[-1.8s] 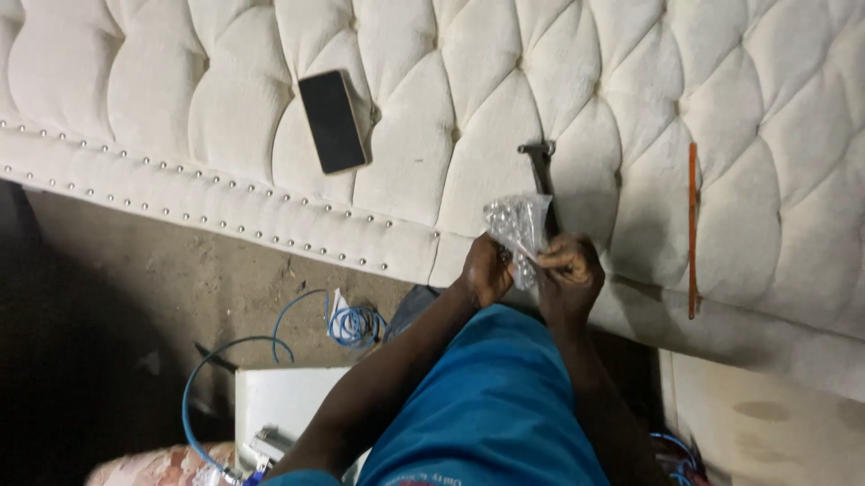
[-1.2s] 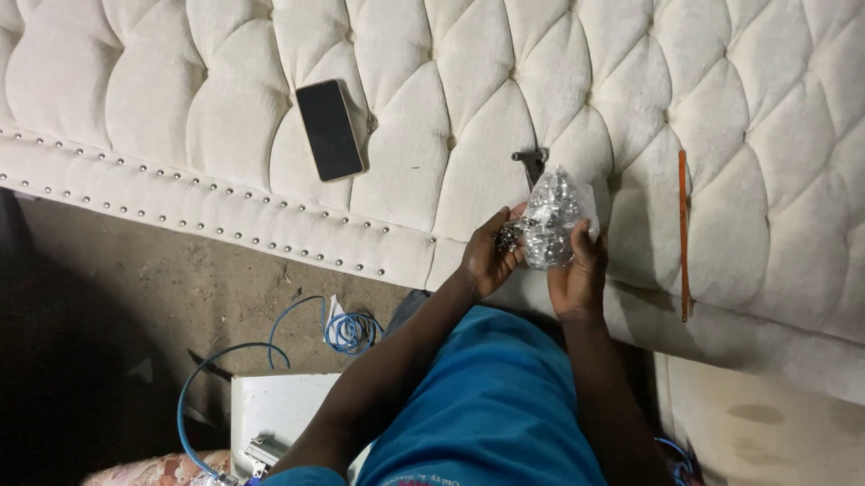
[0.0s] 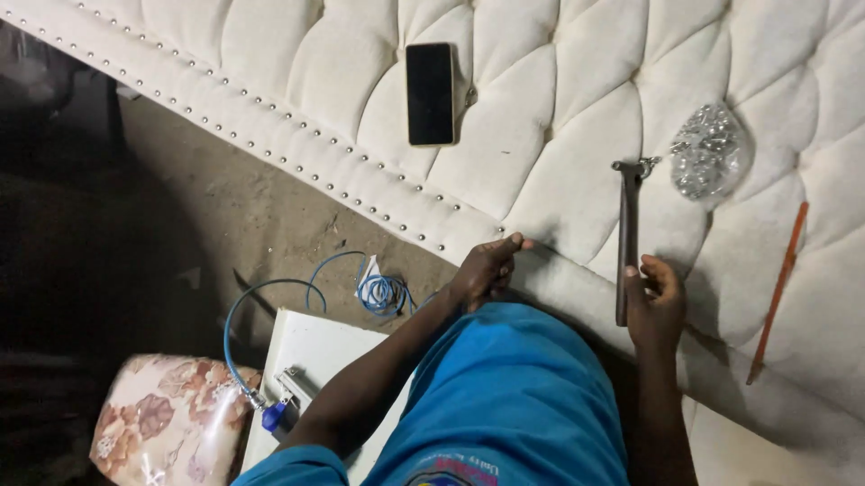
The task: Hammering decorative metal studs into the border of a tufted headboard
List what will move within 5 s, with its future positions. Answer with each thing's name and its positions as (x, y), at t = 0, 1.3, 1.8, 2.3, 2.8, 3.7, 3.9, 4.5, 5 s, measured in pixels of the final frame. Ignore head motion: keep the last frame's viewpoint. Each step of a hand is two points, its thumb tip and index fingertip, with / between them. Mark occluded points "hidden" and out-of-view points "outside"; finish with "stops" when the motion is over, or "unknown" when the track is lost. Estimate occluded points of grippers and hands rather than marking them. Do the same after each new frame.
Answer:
metal hammer: (627, 236) (570, 228) (566, 219) (486, 221) (468, 224) (465, 228) (464, 230) (523, 294) (523, 299)
handful of metal studs: hidden (528, 292) hidden hidden hidden (457, 280) (456, 281) hidden hidden
silver dome stud: hidden (532, 285) (538, 276) (487, 265) (483, 269) (479, 270) stops
left hand: (511, 230)/(521, 245) (536, 241)/(558, 265) (495, 256)/(500, 265) (485, 269)/(483, 278) (483, 268)/(483, 282) (474, 275)/(472, 267) stops
right hand: (634, 262)/(648, 254) (535, 277)/(535, 274) (541, 267)/(538, 272) (486, 270)/(493, 261) (481, 267)/(488, 261) (479, 267)/(491, 264) (480, 267)/(493, 263) (558, 310)/(554, 286) (556, 313)/(556, 286)

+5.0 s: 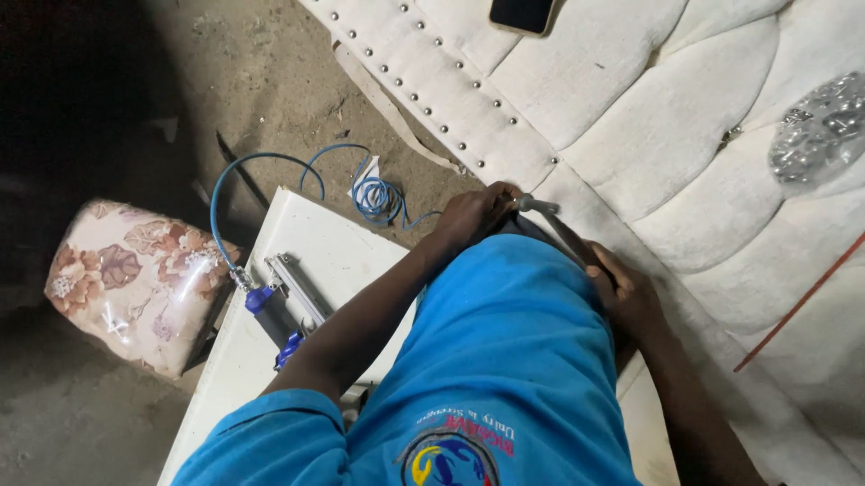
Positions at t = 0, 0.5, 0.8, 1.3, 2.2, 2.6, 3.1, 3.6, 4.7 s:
metal hammer: (572, 243) (579, 232) (571, 236) (583, 242) (579, 223) (588, 181) (577, 181) (610, 170) (566, 135)
handful of metal studs: hidden (496, 194) hidden hidden hidden hidden (538, 239) (547, 234) hidden
silver dome stud: hidden hidden hidden hidden hidden hidden hidden (559, 220) (524, 190)
left hand: (513, 205)/(511, 196) (507, 203)/(506, 187) (502, 207)/(499, 204) (507, 201)/(503, 206) (502, 201)/(500, 203) (549, 189)/(562, 200) (573, 180)/(584, 209) (575, 185)/(571, 227) (494, 185)/(487, 184)
right hand: (589, 265)/(594, 236) (588, 260)/(595, 232) (579, 262)/(588, 241) (586, 260)/(598, 265) (580, 251)/(599, 265) (562, 224)/(561, 215) (553, 220)/(553, 214) (571, 212)/(564, 215) (528, 189)/(543, 184)

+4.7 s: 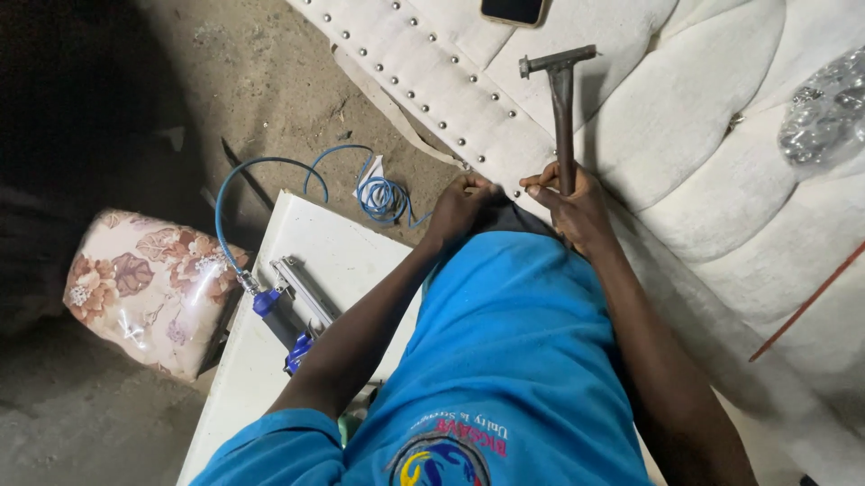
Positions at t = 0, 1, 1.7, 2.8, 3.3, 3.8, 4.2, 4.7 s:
metal hammer: (564, 131) (525, 121) (516, 119) (548, 208) (575, 213) (563, 205) (583, 173) (643, 165)
silver dome stud: (524, 188) (506, 178) (498, 178) hidden (499, 175) stops
left hand: (494, 184)/(487, 183) (495, 181)/(483, 181) (495, 181)/(494, 170) (494, 190)/(479, 175) (498, 192)/(493, 191) (492, 188)/(489, 187) (585, 171)/(591, 171) (589, 190)/(580, 231)
right hand: (527, 187)/(543, 181) (502, 174)/(514, 168) (502, 172)/(522, 165) (570, 236)/(566, 205) (582, 241)/(585, 206) (573, 234)/(572, 197) (566, 206)/(566, 218) (599, 212)/(592, 211)

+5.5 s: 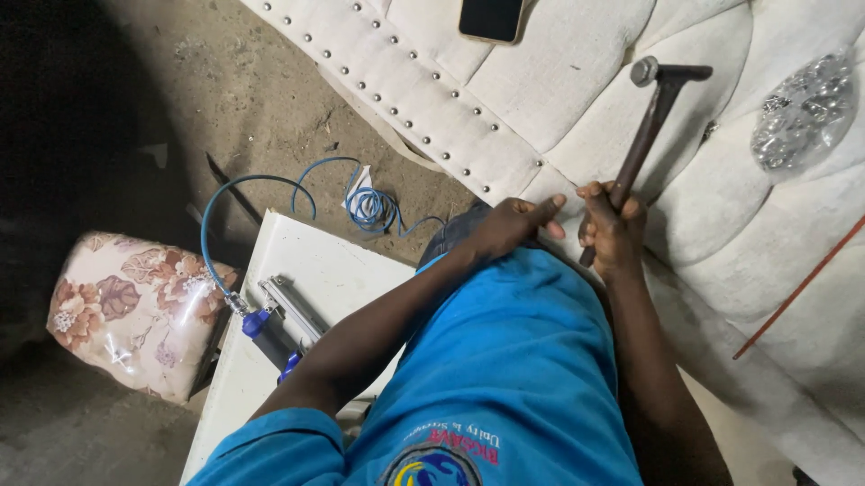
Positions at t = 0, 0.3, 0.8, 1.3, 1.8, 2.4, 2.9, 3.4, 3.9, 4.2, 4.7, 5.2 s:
metal hammer: (637, 151) (579, 110) (565, 97) (559, 94) (547, 94) (543, 107) (619, 187) (609, 222) (570, 196) (559, 190) (581, 199) (568, 197)
silver dome stud: (580, 192) (542, 146) (528, 139) (517, 132) (510, 135) (507, 139) (505, 141) (507, 140) (512, 141) (511, 143) (511, 143) (518, 146)
left hand: (564, 203)/(558, 232) (499, 147)/(504, 137) (426, 135)/(431, 124) (505, 145)/(507, 133) (500, 143)/(496, 129) (506, 145)/(508, 139) (500, 147)/(503, 140) (506, 144)/(507, 139) (508, 148)/(509, 141) (506, 149)/(508, 142) (510, 149)/(512, 142) (515, 153)/(517, 147)
right hand: (593, 183)/(582, 193) (551, 137)/(543, 152) (534, 127)/(528, 144) (522, 121)/(515, 140) (515, 122)/(510, 138) (509, 136)/(512, 143) (584, 213)/(587, 223) (578, 248)/(579, 255) (582, 227)/(579, 206) (567, 221)/(574, 186) (587, 236)/(595, 207) (578, 229)/(588, 197)

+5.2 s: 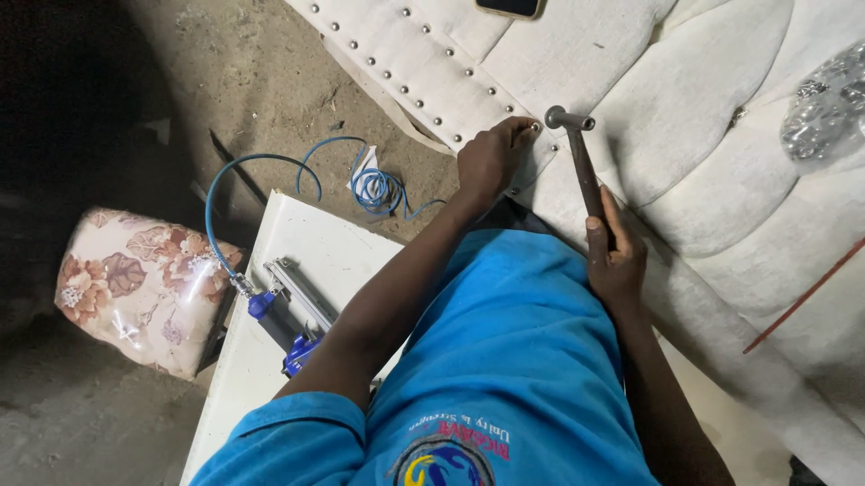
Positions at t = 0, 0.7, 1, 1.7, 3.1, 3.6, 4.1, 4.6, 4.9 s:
metal hammer: (588, 182) (589, 179) (585, 177) (601, 171) (658, 204) (664, 203) (642, 183) (655, 152) (629, 139)
silver dome stud: hidden hidden hidden hidden hidden (604, 241) (594, 229) (604, 186) (586, 173)
left hand: (533, 134)/(535, 128) (531, 131)/(534, 122) (530, 137)/(536, 125) (505, 156)/(507, 149) (671, 213)/(655, 245) (655, 211)/(633, 241) (617, 202)/(618, 196) (583, 174)/(584, 167) (575, 179)/(573, 173)
right hand: (596, 216)/(609, 182) (593, 214)/(606, 176) (591, 216)/(600, 181) (599, 210)/(614, 173) (611, 246)/(607, 238) (608, 242)/(608, 240) (599, 228)/(602, 224) (608, 192)/(607, 189) (596, 175)/(590, 174)

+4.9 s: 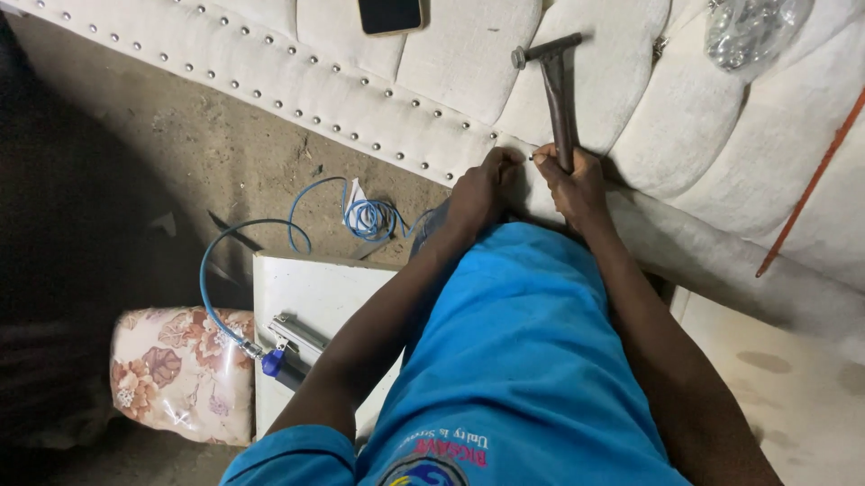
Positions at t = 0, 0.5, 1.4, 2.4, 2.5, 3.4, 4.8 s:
metal hammer: (560, 112) (559, 110) (571, 112) (581, 196) (580, 200) (584, 202) (589, 192)
left hand: (517, 167)/(515, 161) (518, 169)/(512, 165) (534, 161)/(530, 154) (529, 162)/(530, 148) (530, 164)/(532, 150) (512, 175)/(507, 163) (514, 186)/(529, 175)
right hand: (540, 157)/(536, 156) (536, 156)/(534, 158) (545, 158)/(542, 161) (587, 235)/(595, 203) (590, 238)/(599, 205) (597, 234)/(608, 205) (600, 225)/(602, 195)

